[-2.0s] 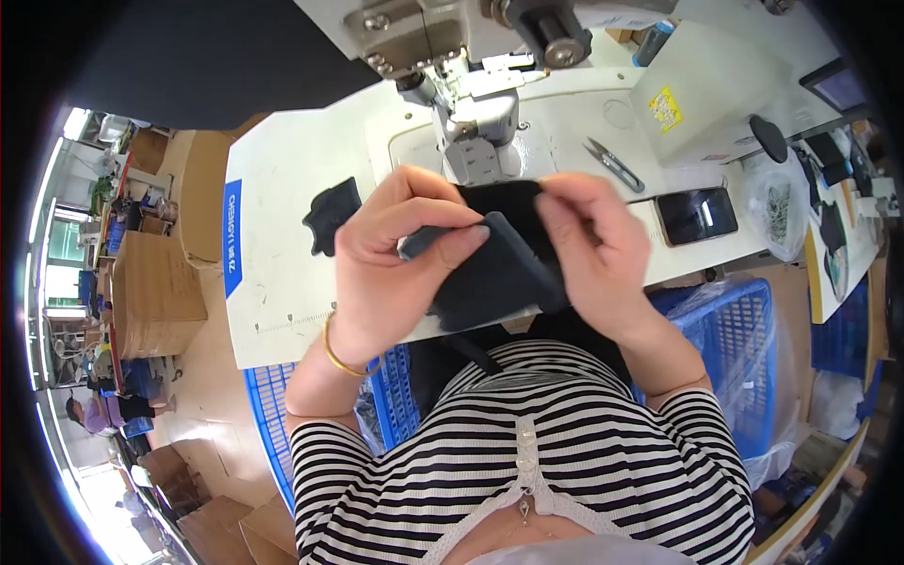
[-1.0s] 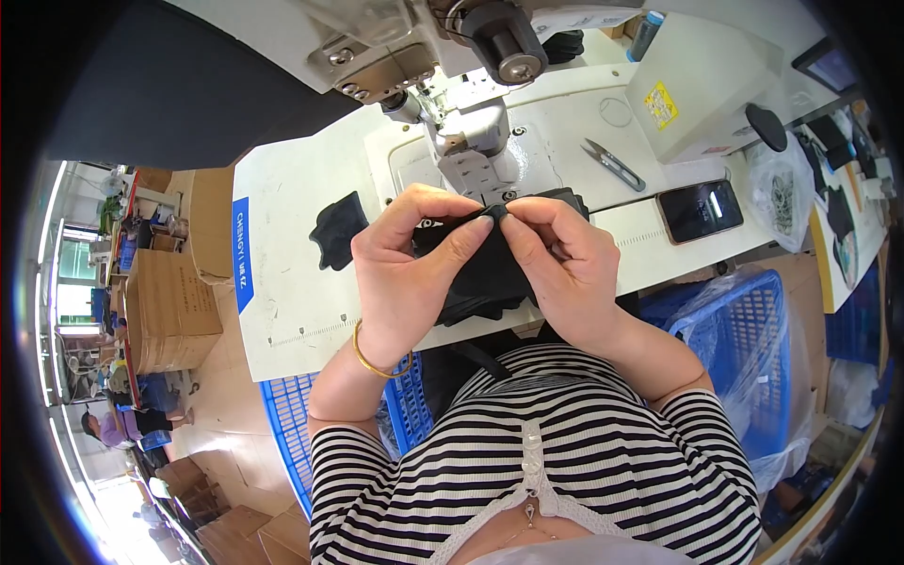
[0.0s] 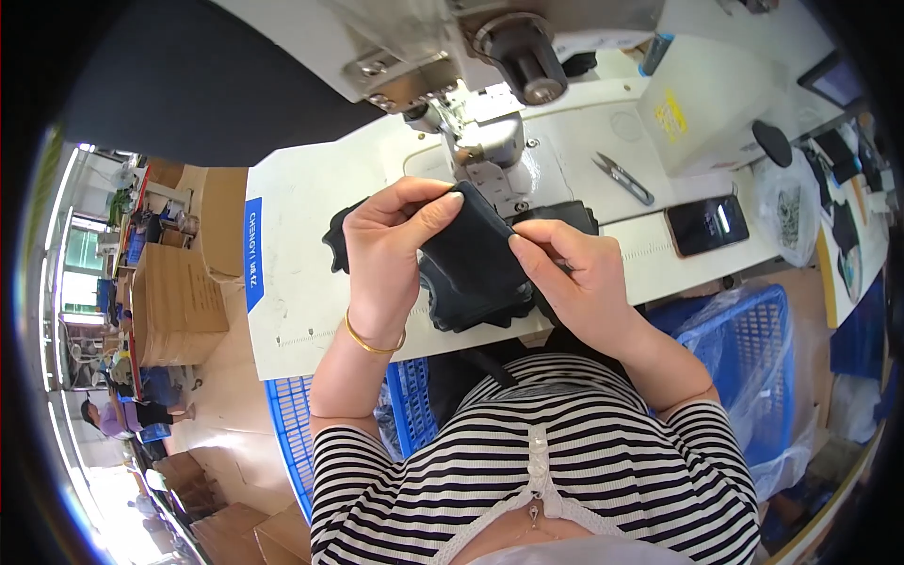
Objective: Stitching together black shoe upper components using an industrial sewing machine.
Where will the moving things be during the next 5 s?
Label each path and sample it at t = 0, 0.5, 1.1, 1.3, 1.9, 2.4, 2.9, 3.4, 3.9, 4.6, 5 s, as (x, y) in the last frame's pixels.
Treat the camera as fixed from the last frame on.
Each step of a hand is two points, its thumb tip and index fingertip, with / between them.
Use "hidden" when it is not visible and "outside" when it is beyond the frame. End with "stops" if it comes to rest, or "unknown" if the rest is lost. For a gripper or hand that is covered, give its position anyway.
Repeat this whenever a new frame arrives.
dark green-black shoe upper panel: (470, 250) (448, 201) (449, 199) (446, 196) (441, 192) (434, 180) (448, 168) (447, 156) (446, 157) (445, 153) (441, 146)
left hand: (449, 201)/(445, 185) (444, 145)/(446, 137) (442, 144)/(442, 137) (436, 139)/(431, 127) (435, 134)/(435, 119) (406, 113)/(407, 92) (469, 198)/(445, 161) (455, 207)/(465, 178) (458, 215)/(475, 189) (447, 211)/(462, 183) (441, 198)/(451, 166)
right hand: (517, 248)/(514, 237) (502, 189)/(487, 194) (503, 190)/(489, 196) (495, 180)/(481, 187) (497, 202)/(482, 206) (487, 181)/(472, 183) (484, 177)/(470, 173) (495, 187)/(479, 191) (499, 185)/(480, 197) (487, 180)/(476, 194) (480, 164)/(471, 186)

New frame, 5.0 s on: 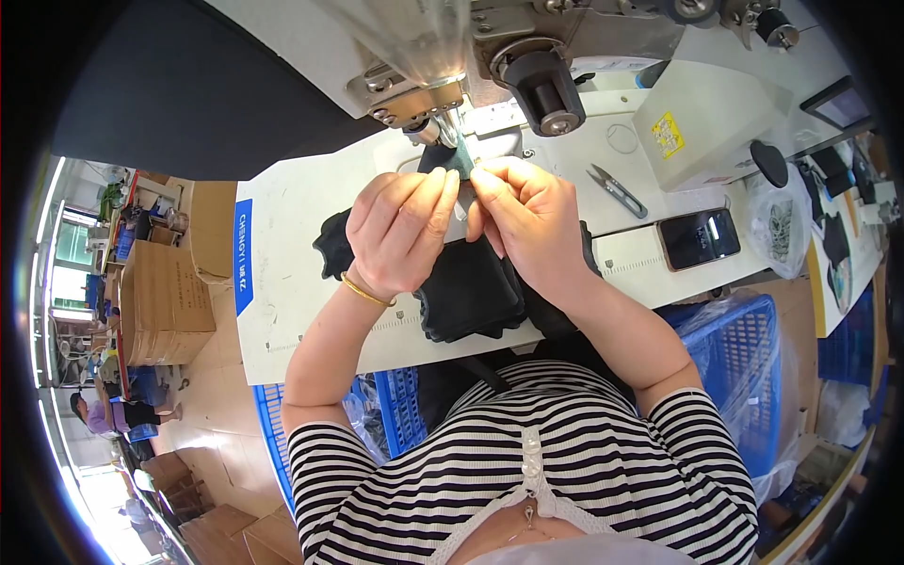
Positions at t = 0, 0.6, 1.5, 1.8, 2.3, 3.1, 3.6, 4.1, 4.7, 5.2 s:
dark green-black shoe upper panel: (442, 160) (446, 153) (443, 167) (440, 166) (425, 171) (353, 244) (344, 249) stops
dark green-black shoe upper panel: (469, 290) (469, 290) (469, 290) (469, 290) (469, 290) (469, 290) (475, 304) (502, 309) (508, 298) (512, 293)
black shoe lining piece: (548, 314) (548, 314) (548, 314) (548, 314) (547, 286) (544, 280) (554, 272) (548, 328) hidden hidden
left hand: (438, 210)/(449, 177) (428, 180)/(438, 153) (426, 167)/(439, 145) (423, 162)/(436, 144) (421, 163)/(409, 138) (357, 257)/(365, 229) (470, 267)/(473, 255) (485, 257)/(479, 246) (491, 250)/(478, 234) (489, 247)/(485, 231)
right hand: (478, 177)/(468, 198) (477, 194)/(460, 204) (466, 213)/(453, 223) (469, 222)/(457, 233) (535, 245)/(539, 224) (566, 252)/(574, 224) (585, 228)/(588, 217) (520, 256)/(513, 245) stops

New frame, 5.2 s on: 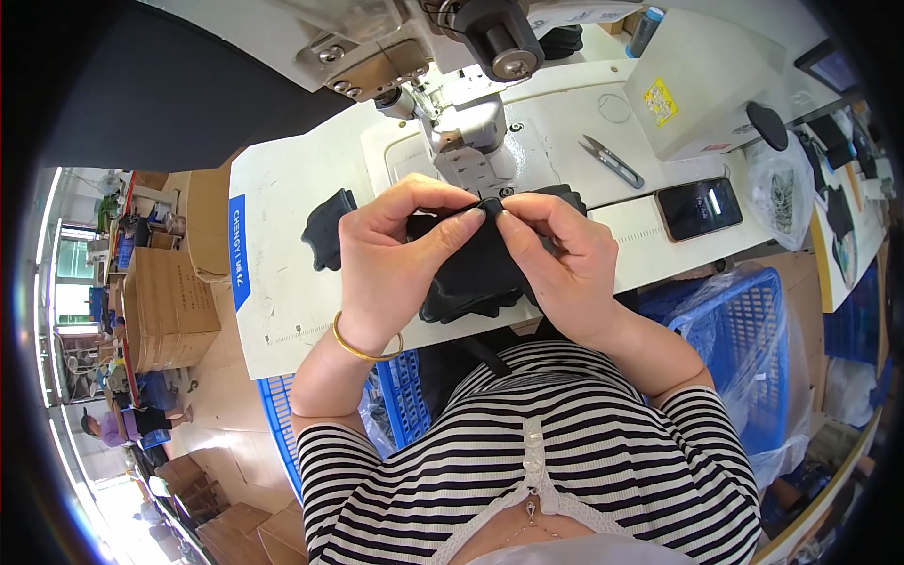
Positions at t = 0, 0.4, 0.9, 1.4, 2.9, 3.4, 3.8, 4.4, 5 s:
dark green-black shoe upper panel: (476, 256) (458, 240) (453, 230) (429, 202) (423, 187) (413, 173) (406, 158) (436, 152) (423, 140)
left hand: (474, 219)/(470, 203) (439, 200)/(435, 186) (429, 192)/(425, 175) (415, 146)/(416, 134) (410, 127)/(405, 113) (394, 108)/(397, 89) (364, 92)/(367, 63) (445, 186)/(425, 146) (441, 199)/(454, 166)
right hand: (500, 225)/(499, 212) (508, 239)/(499, 223) (497, 233)/(496, 219) (479, 190)/(472, 194) (479, 192)/(465, 195) (470, 171)/(454, 175) (454, 157)/(440, 159) (473, 170)/(455, 161) (476, 169)/(460, 180)

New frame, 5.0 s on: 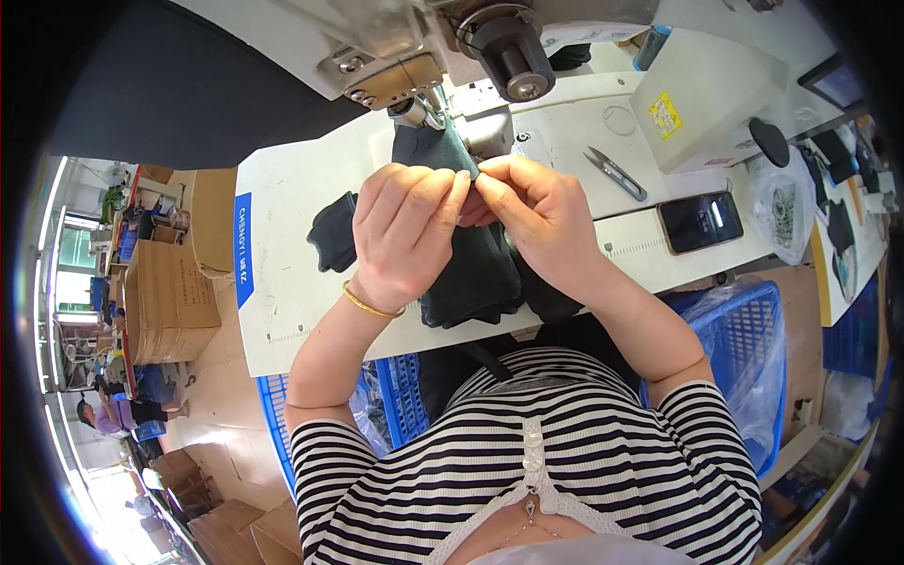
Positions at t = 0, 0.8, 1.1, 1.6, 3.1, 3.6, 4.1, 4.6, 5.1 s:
dark green-black shoe upper panel: (432, 148) (416, 140) (419, 137) (427, 135) (416, 143) (336, 223) (319, 228) stops
black shoe lining piece: (547, 297) (547, 297) (547, 297) (547, 297) (547, 297) (545, 257) (542, 259) (537, 211) (532, 302)
left hand: (448, 207)/(462, 175) (430, 193)/(451, 176) (432, 192)/(444, 164) (417, 151)/(433, 135) (420, 149)/(417, 131) (315, 228)/(320, 191) (478, 238)/(470, 220) (467, 265)/(463, 248) (475, 242)/(465, 222)
right hand: (483, 179)/(466, 189) (473, 179)/(465, 197) (467, 163)/(460, 182) (465, 172)/(453, 184) (511, 210)/(511, 195) (554, 241)/(577, 195) (570, 235)/(564, 206) (571, 211)/(572, 190) (505, 240)/(502, 226)

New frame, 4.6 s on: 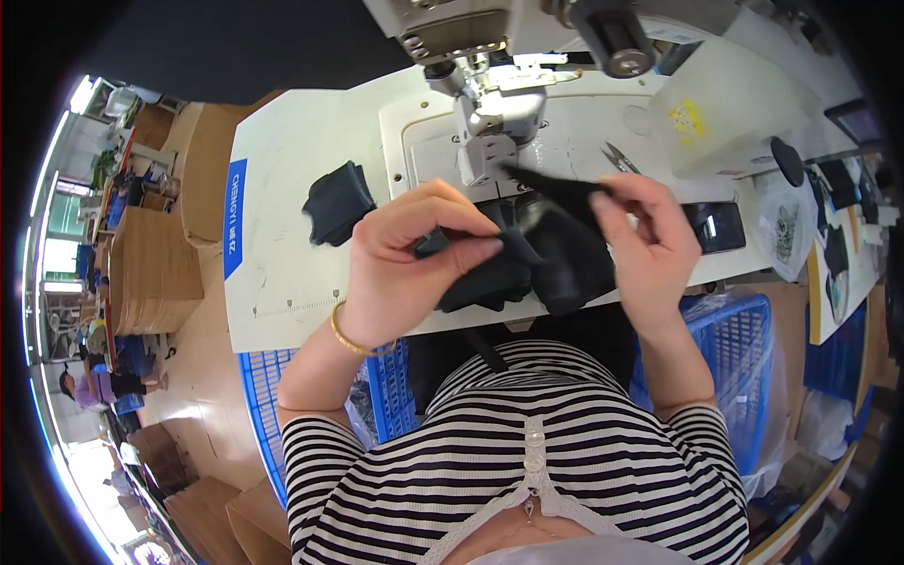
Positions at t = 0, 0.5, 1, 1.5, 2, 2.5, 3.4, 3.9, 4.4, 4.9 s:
dark green-black shoe upper panel: (487, 257) (500, 244) (505, 234) (485, 216) (488, 217) (466, 198) (465, 177) (462, 176) (452, 169) (449, 162)
black shoe lining piece: (568, 198) (559, 291) hidden hidden hidden hidden hidden hidden hidden hidden
left hand: (487, 246)/(488, 227) (499, 223)/(493, 200) (500, 210)/(500, 194) (457, 173)/(455, 157) (462, 168)/(456, 156) (458, 129)/(460, 122) (459, 108)/(457, 104) (457, 108)/(457, 102) (450, 104)/(449, 103) (438, 97)/(437, 88)
right hand: (599, 202)/(602, 181) (532, 224)/(529, 209) (531, 217)/(531, 204) (541, 225)/(531, 212) (533, 228)/(532, 216) (520, 197)/(507, 198) (521, 174)/(504, 180) (518, 176)/(500, 180) (512, 177)/(493, 174) (509, 174)/(488, 175)

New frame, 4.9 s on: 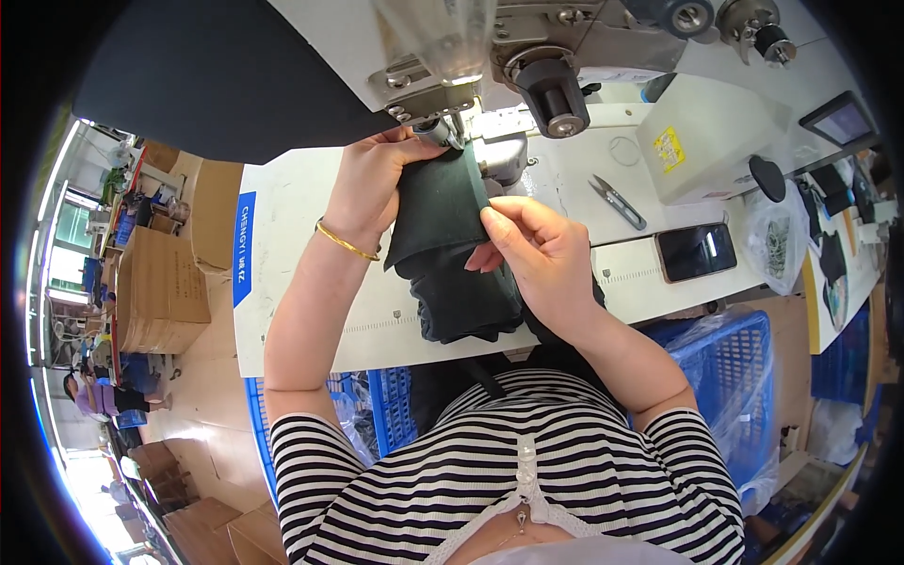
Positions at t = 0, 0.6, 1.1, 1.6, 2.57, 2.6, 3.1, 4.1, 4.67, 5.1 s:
dark green-black shoe upper panel: (438, 206) (432, 190) (452, 182) (456, 164) (450, 163) (451, 163) (454, 152) (450, 161) stops
left hand: (429, 144)/(428, 135) (423, 125)/(428, 106) (464, 207)/(448, 162) (453, 204)/(473, 190) (448, 211)/(469, 195) (447, 210)/(467, 194) (438, 193)/(455, 165) (440, 158)/(445, 148) (436, 155)/(443, 145) (438, 165)/(446, 152)
right hand: (491, 216)/(475, 217) (479, 190)/(465, 191) (477, 189)/(466, 192) (496, 201)/(477, 205) (487, 197)/(477, 213) (485, 196)/(476, 211) (480, 183)/(466, 198) (473, 204)/(462, 218) (478, 216)/(466, 226) (515, 243)/(510, 243)

